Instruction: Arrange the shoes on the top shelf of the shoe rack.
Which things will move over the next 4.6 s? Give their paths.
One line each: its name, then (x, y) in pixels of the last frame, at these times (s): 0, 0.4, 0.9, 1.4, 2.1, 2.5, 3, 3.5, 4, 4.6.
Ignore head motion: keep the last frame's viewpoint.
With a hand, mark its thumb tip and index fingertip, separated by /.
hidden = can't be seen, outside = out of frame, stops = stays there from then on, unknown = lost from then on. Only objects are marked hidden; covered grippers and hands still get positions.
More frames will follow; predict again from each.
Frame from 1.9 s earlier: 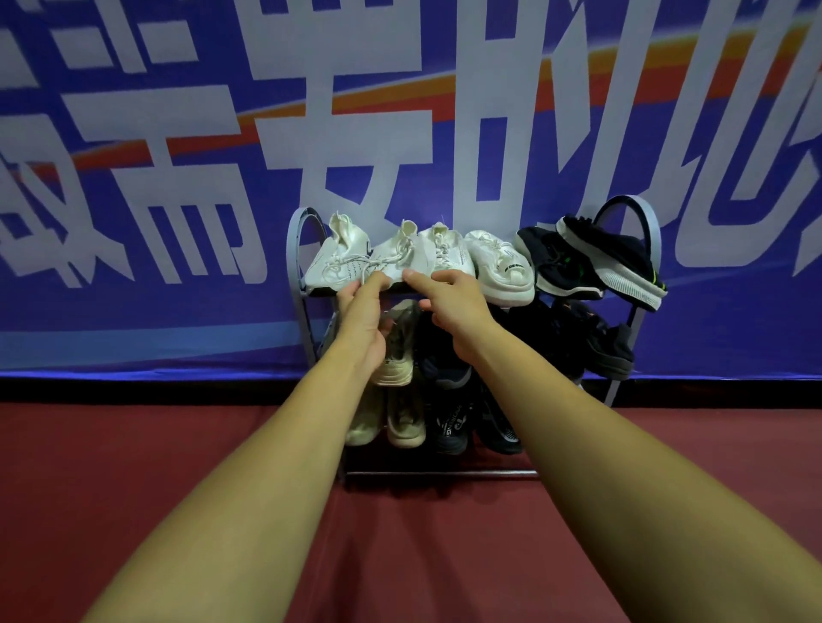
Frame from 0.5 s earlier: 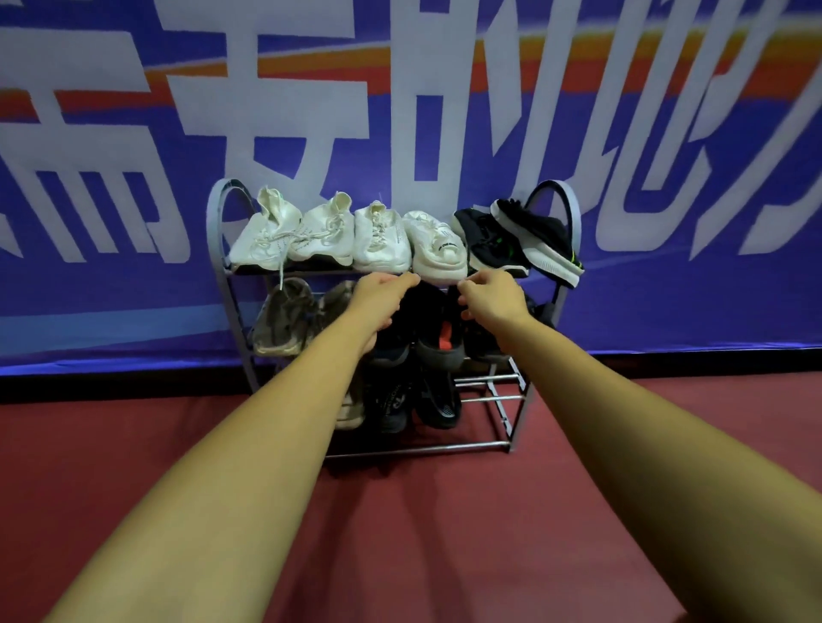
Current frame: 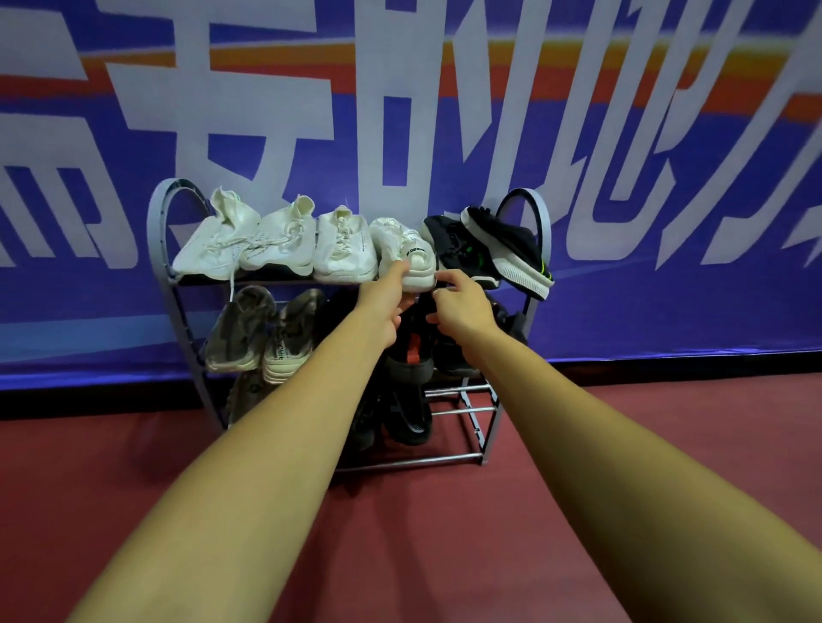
white lace-up sneaker: (405, 253) (400, 213) (391, 237) (374, 236) (369, 238) (392, 231) (400, 241) (402, 242) (399, 240) (414, 234)
left hand: (413, 263)/(414, 276) (387, 234)/(395, 242) (307, 219)/(338, 246) (335, 221)/(325, 240) (373, 239)/(343, 247) (401, 254)/(384, 256) (403, 267)/(403, 260) (412, 276)/(405, 261) (404, 273)/(405, 261) (427, 290)/(419, 263)
right hand: (440, 298)/(426, 280) (443, 243)/(432, 256) (421, 239)/(417, 257) (428, 249)/(420, 262) (439, 271)/(437, 277) (429, 288)/(433, 284) (428, 287)/(428, 287) (421, 277)/(432, 281) (416, 255)/(424, 270) (474, 277)/(466, 293)

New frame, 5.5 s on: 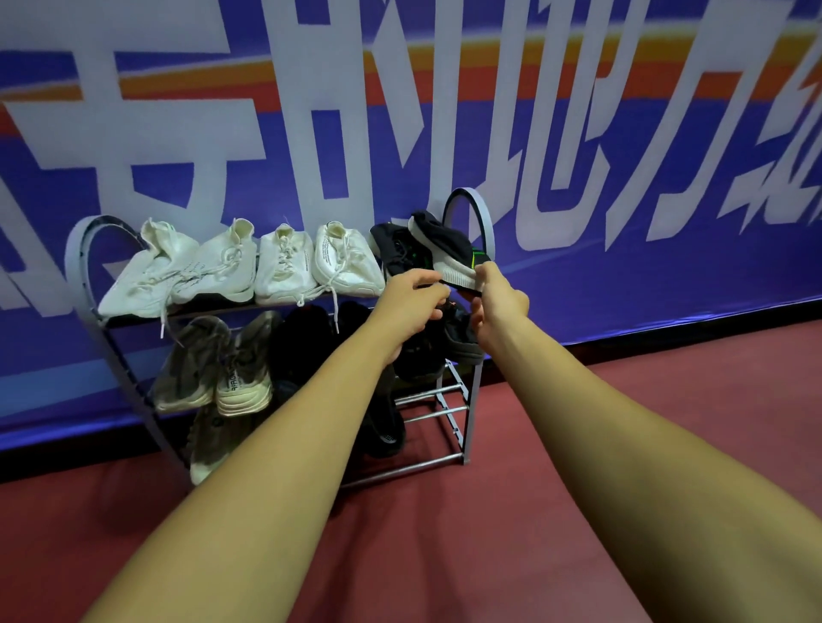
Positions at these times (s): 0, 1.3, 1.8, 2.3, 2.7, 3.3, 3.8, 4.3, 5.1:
black sneaker with green accents and white sole: (448, 251) (416, 251) (405, 261) (386, 250) (375, 247) (381, 259) (423, 253) (454, 243) (449, 242)
left hand: (446, 285)/(444, 273) (387, 271)/(378, 269) (338, 260)/(349, 270) (374, 254)/(342, 264) (360, 250)/(339, 259) (380, 258)/(348, 259) (431, 278)/(404, 257) (478, 279)/(430, 264) (466, 271)/(426, 252)
right hand: (474, 274)/(475, 289) (426, 258)/(421, 280) (441, 267)/(428, 286) (409, 274)/(417, 287) (441, 281)/(446, 286) (451, 284)/(446, 290) (453, 292)/(463, 279) (484, 274)/(489, 269) (483, 264)/(481, 276)

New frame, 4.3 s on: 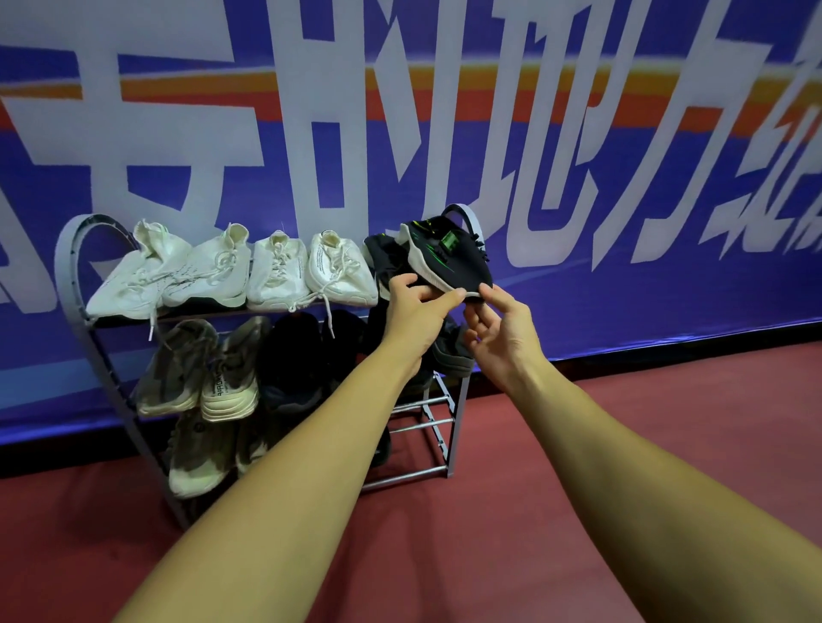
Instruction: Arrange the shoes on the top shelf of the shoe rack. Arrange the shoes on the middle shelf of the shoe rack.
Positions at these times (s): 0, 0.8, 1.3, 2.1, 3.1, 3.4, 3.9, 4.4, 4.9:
beige sneaker: (232, 371) (232, 371) (232, 371) (232, 371) (229, 369) (217, 362) (276, 370) (300, 365) (268, 369)
left hand: (469, 294)/(423, 277) (458, 285)/(419, 265) (410, 310)/(399, 279) (255, 372)/(255, 366) (230, 382)/(222, 381) (207, 366)/(202, 366) (210, 405)/(213, 397) (266, 357)/(261, 387) (234, 360)/(227, 377)
right hand: (474, 290)/(480, 285) (474, 280)/(472, 291) (471, 302)/(468, 307) (284, 360)/(284, 358) (263, 386)/(252, 386) (279, 365)/(279, 368) (306, 339)/(310, 356) (323, 356)/(320, 364) (344, 352)/(345, 361)

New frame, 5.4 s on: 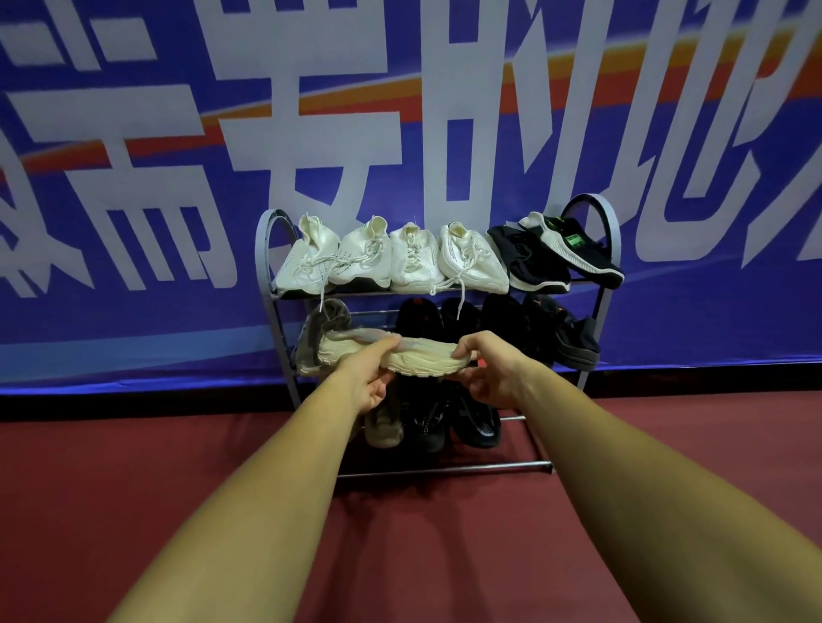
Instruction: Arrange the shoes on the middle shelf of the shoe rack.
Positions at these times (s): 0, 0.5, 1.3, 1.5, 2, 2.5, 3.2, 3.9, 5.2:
beige sneaker: (396, 353) (404, 346) (389, 336) (385, 342) (372, 335) (366, 331) stops
black sneaker with red heel tab: (460, 316) (460, 316) (460, 316) (460, 316) (460, 316) (460, 316) (460, 316) (467, 342) (459, 347)
left hand: (405, 339)/(397, 353) (406, 340)/(398, 346) (379, 364)/(373, 351) (381, 375)/(379, 362) (363, 368)/(360, 357) (352, 352)/(351, 350) (361, 356)/(344, 347) (450, 367)/(442, 359) (428, 354)/(424, 355)
right hand: (456, 359)/(449, 363) (438, 361)/(437, 359) (399, 365)/(413, 356) (397, 365)/(413, 357) (376, 361)/(392, 359) (362, 349)/(383, 360) (380, 349)/(390, 359) (480, 358)/(498, 372) (471, 338)/(469, 359)

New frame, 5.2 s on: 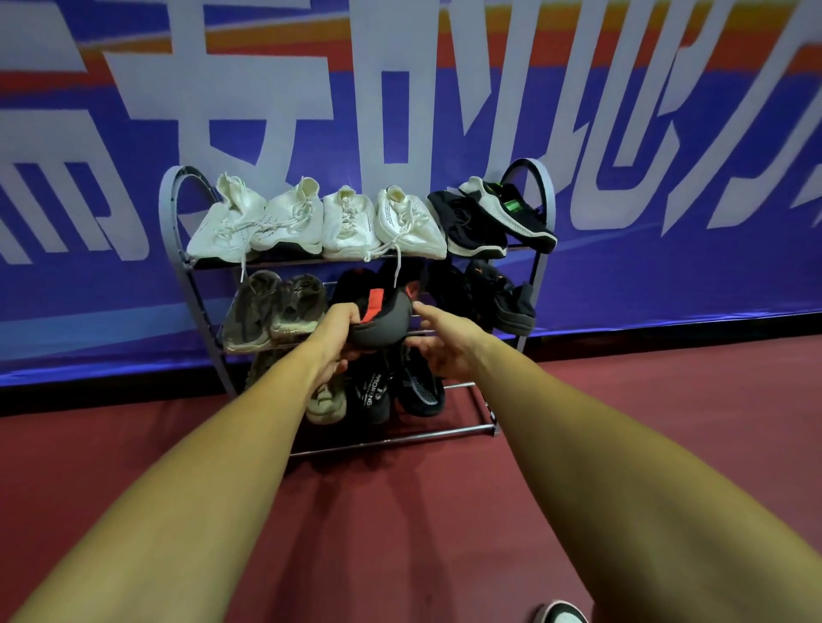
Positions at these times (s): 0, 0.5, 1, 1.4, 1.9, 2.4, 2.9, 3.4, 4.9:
black sneaker with red heel tab: (384, 311) (386, 313) (376, 312) (359, 315) (381, 314) (397, 322) (420, 310) (417, 299) (423, 291)
left hand: (364, 324)/(359, 326) (359, 286)/(363, 311) (353, 297)/(348, 311) (373, 307)/(374, 322) (366, 308)/(354, 311) (393, 331)/(379, 315) (418, 337)/(392, 316) (415, 338)/(393, 323) (490, 334)/(490, 319)
right hand: (409, 306)/(409, 328) (420, 310)/(424, 318) (430, 319)/(433, 323) (419, 317)/(417, 328) (432, 348)/(437, 345) (419, 365)/(427, 356) (425, 354)/(435, 356) (415, 336)/(435, 334) (511, 313)/(514, 333)

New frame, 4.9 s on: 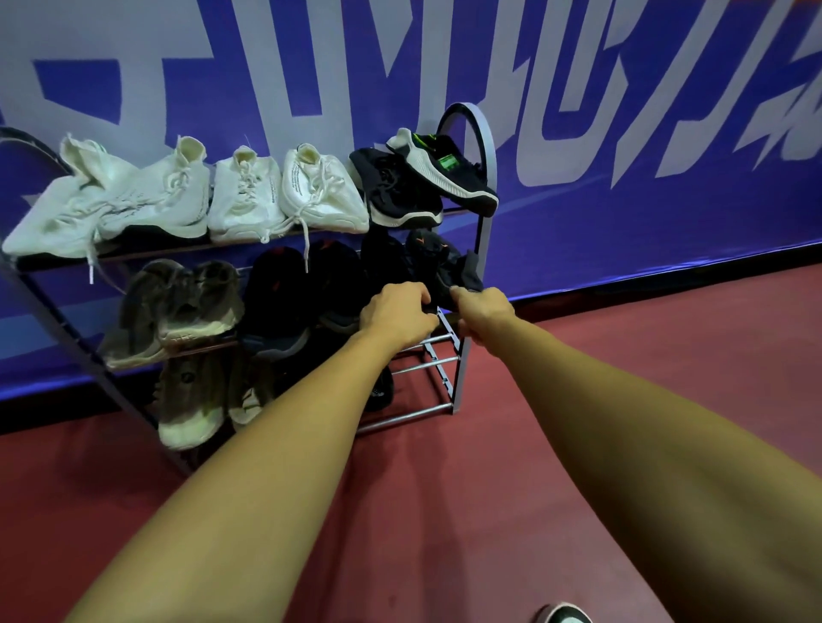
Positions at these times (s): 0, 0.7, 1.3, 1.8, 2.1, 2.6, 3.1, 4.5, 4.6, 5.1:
black sneaker with gray sole and orange logo: (446, 268) (431, 286) (391, 308) (397, 294) (373, 293) (338, 295) (364, 303) (436, 277) (438, 275) (444, 272)
left hand: (432, 316)/(431, 297) (430, 269)/(398, 287) (356, 296)/(345, 312) (339, 279)/(322, 289) (345, 263)/(310, 292) (334, 275)/(303, 294) (355, 295)/(325, 285) (448, 306)/(391, 271) (450, 305)/(401, 275) (456, 303)/(417, 272)
right hand: (455, 289)/(460, 310) (436, 298)/(435, 313) (430, 300)/(437, 309) (437, 286)/(437, 296) (426, 303)/(428, 296) (426, 308)/(426, 303) (427, 323)/(428, 327) (461, 305)/(458, 301) (461, 304)/(458, 301) (464, 302)/(475, 300)

